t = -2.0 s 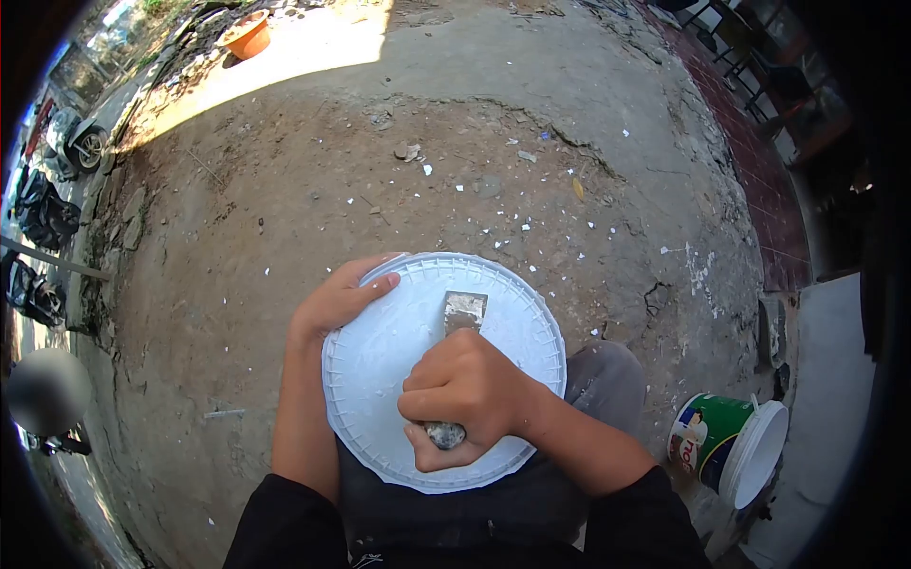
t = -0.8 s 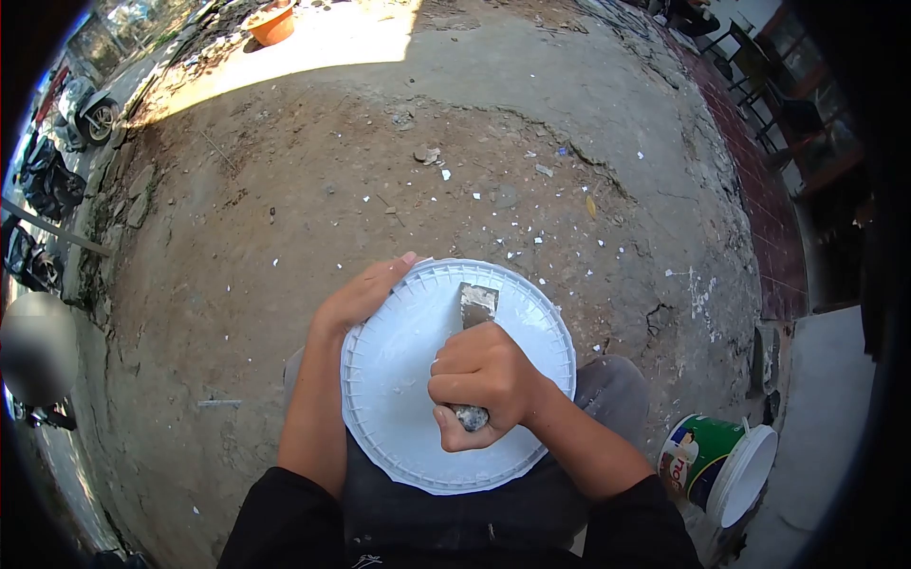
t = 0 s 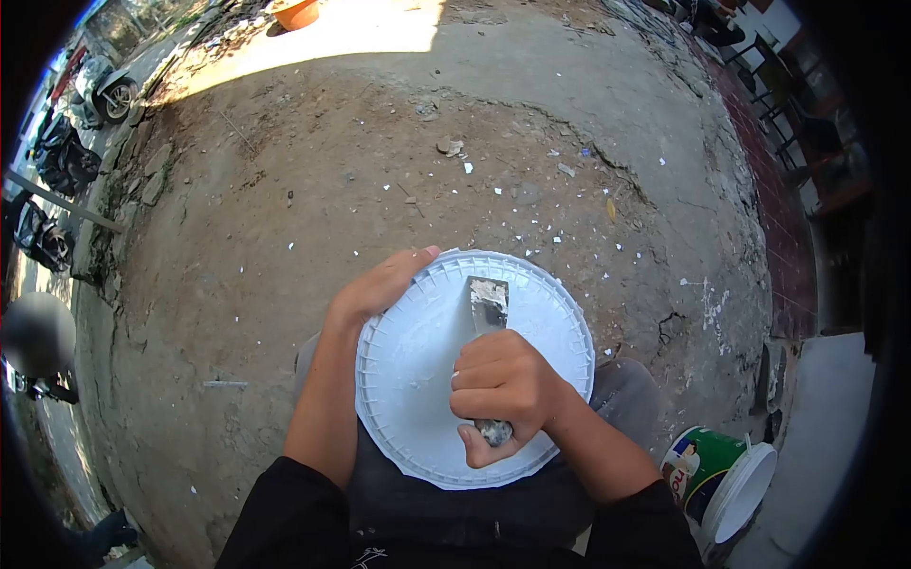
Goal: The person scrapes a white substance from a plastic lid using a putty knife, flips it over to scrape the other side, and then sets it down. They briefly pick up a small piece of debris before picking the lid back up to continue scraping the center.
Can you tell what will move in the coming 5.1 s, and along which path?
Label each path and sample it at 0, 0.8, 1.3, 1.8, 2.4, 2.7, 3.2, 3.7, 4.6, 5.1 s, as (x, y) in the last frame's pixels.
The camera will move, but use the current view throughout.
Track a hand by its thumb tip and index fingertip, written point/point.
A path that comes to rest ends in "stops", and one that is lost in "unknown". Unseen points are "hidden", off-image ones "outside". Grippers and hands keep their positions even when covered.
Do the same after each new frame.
white round plastic lid: (474, 368) (480, 362) (484, 364) (483, 362) (489, 358) (493, 358) (469, 244) (450, 234) (416, 218) (421, 211)
putty knife with green handle: (490, 341) (598, 259) (597, 251) (495, 398) (491, 388) (509, 370) (677, 258) (568, 265) (596, 252) (553, 240)
left hand: (434, 246)/(449, 275) (423, 238)/(441, 263) (441, 260)/(442, 268) (451, 262)/(450, 263) (451, 262)/(442, 253) (460, 254)/(447, 249) (387, 196)/(400, 207) (440, 221)/(429, 215) (335, 198)/(366, 185) (323, 209)/(356, 185)
right hand: (467, 421)/(480, 410) (569, 241)/(578, 247) (572, 261)/(583, 264) (457, 475)/(476, 466) (450, 459)/(462, 450) (453, 453)/(473, 437) (697, 244)/(685, 254) (547, 260)/(560, 269) (639, 197)/(623, 207) (536, 260)/(538, 229)

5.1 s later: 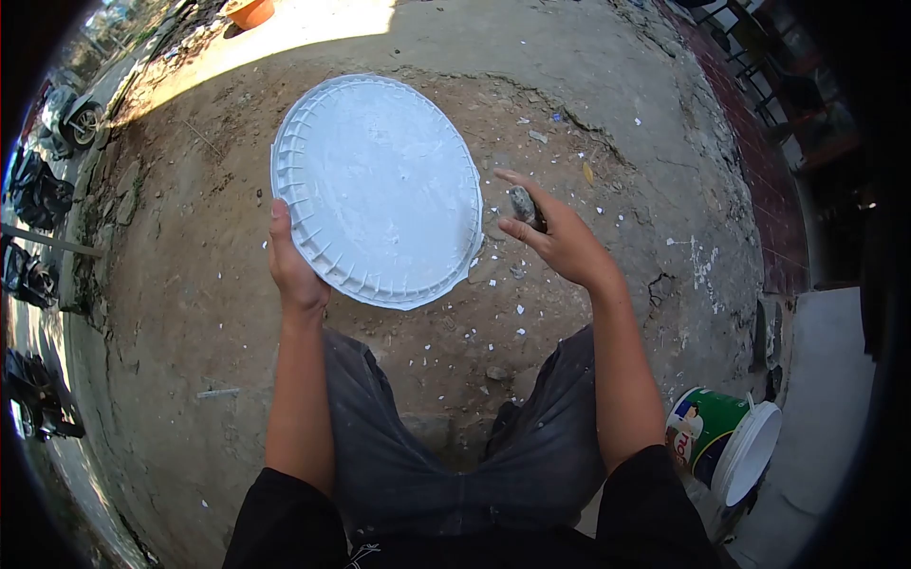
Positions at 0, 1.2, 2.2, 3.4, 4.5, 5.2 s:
white round plastic lid: (377, 192) (439, 288) (456, 316) (443, 327) (451, 338) (452, 337)
putty knife with green handle: (522, 208) (648, 237) (560, 205) (572, 221) (447, 386) (441, 375)
left hand: (274, 204)/(308, 175) (313, 214)/(362, 202) (309, 230)/(368, 226) (342, 227)/(364, 216) (405, 243)/(393, 241) (401, 246)/(388, 234)
right hand: (506, 230)/(505, 198) (602, 196)/(612, 218) (532, 214)/(544, 221) (526, 223)/(540, 200) (382, 464)/(410, 453) (386, 452)/(411, 444)

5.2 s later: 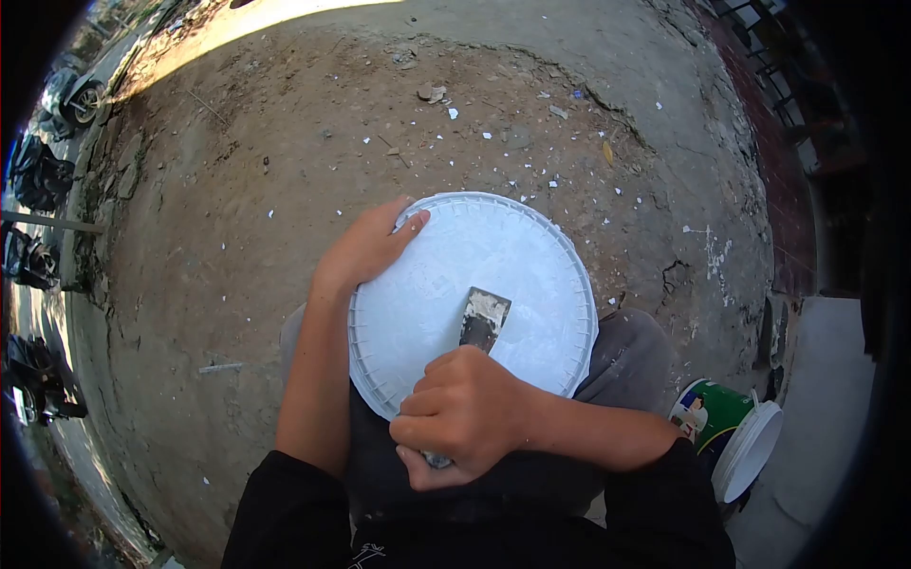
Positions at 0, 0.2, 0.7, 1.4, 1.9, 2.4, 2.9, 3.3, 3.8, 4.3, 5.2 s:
white round plastic lid: (473, 314) (473, 314) (475, 310) (473, 317) (468, 316) (470, 312) (476, 317) (477, 316) (450, 176) (385, 149) (420, 209)
putty knife with green handle: (471, 358) (461, 390) (472, 375) (474, 391) (466, 387) (476, 366) (496, 329) (566, 301) (634, 180) (588, 190) (581, 142)
left hand: (423, 216)/(407, 203) (424, 211)/(407, 200) (429, 210)/(411, 198) (423, 216)/(407, 202) (417, 219)/(402, 202) (421, 218)/(411, 203) (426, 220)/(415, 200) (425, 221)/(415, 204) (338, 150)/(346, 156) (382, 167)/(368, 178) (400, 188)/(393, 191)
right hand: (408, 442)/(436, 434) (415, 479)/(439, 470) (423, 468)/(444, 457) (432, 485)/(459, 474) (415, 464)/(439, 453) (422, 460)/(442, 447) (438, 409)/(452, 403) (487, 387)/(505, 383) (621, 167)/(629, 161) (574, 191)/(573, 182) (596, 156)/(604, 158)

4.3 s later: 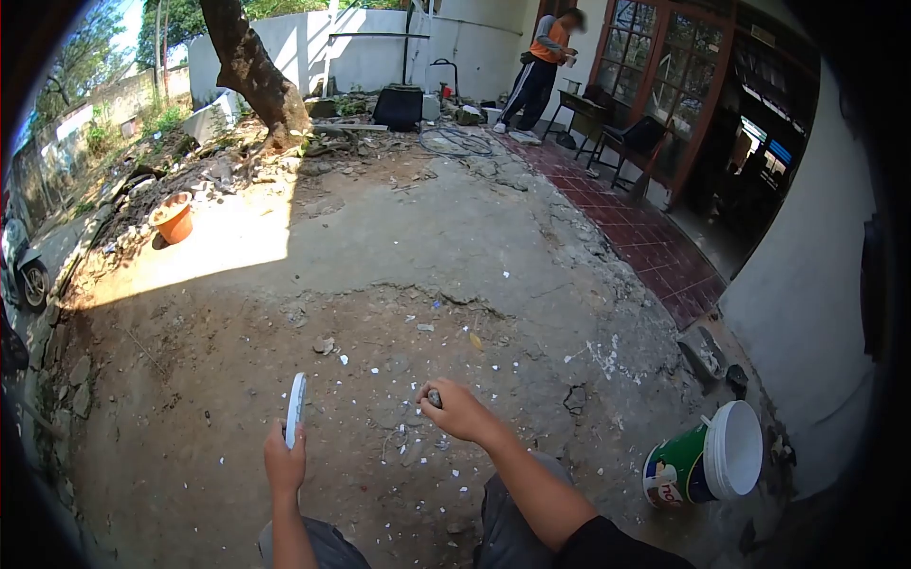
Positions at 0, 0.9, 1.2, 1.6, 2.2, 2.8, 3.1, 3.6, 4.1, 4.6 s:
white round plastic lid: (296, 413) (334, 445) (335, 443) (337, 444) (337, 443) (333, 443) (334, 443) (333, 441) (331, 441) (345, 433)
putty knife with green handle: (433, 398) (414, 371) (412, 381) (403, 382) (398, 387) (396, 383) (392, 392) (389, 393) (571, 183) (452, 370)
left hand: (297, 425)/(291, 433) (316, 434)/(312, 436) (315, 428)/(312, 426) (322, 430)/(319, 427) (321, 428)/(318, 425) (321, 428)/(310, 420) (326, 440)/(307, 420) (315, 439)/(299, 417) (319, 437)/(301, 414) (339, 440)/(328, 418)
right hand: (422, 404)/(423, 397) (425, 377)/(435, 372) (423, 387)/(423, 371) (413, 395)/(414, 372) (407, 402)/(406, 380) (408, 396)/(405, 380) (403, 403)/(399, 386) (403, 409)/(397, 390) (566, 199)/(578, 184) (465, 387)/(453, 371)

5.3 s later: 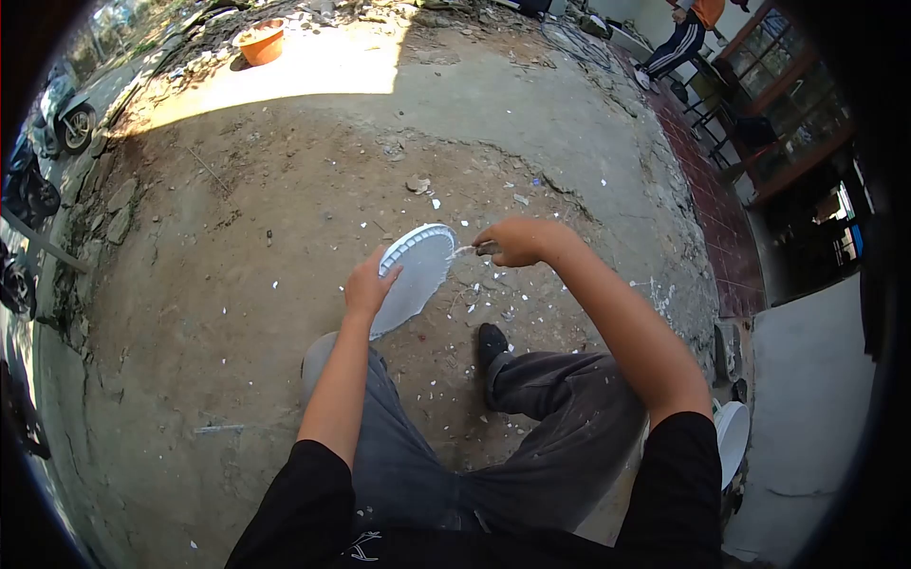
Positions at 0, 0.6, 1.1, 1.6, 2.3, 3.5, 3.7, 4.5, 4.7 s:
white round plastic lid: (410, 279) (395, 278) (391, 275) (390, 275) (389, 274) (386, 290) (384, 292) (396, 293) (398, 293)
putty knife with green handle: (474, 249) (453, 269) (507, 194) (479, 212) (425, 248) hidden hidden (394, 286) (405, 287)
right hand: (500, 258)/(478, 247) (477, 266)/(462, 261) (532, 194)/(524, 183) unknown

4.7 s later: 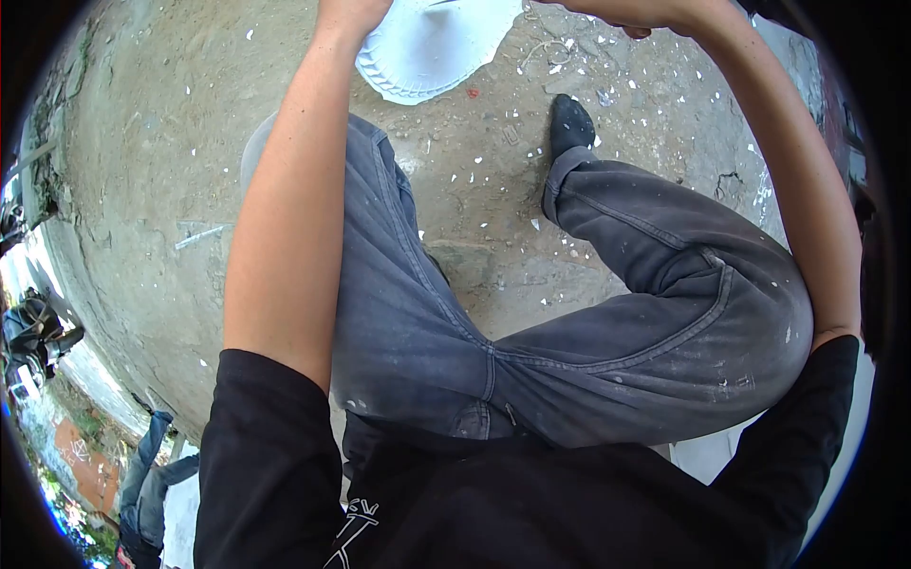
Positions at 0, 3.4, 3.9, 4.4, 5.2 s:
white round plastic lid: (436, 20) hidden (437, 40) (428, 37) outside
putty knife with green handle: (448, 3) hidden hidden (440, 12) (475, 3)

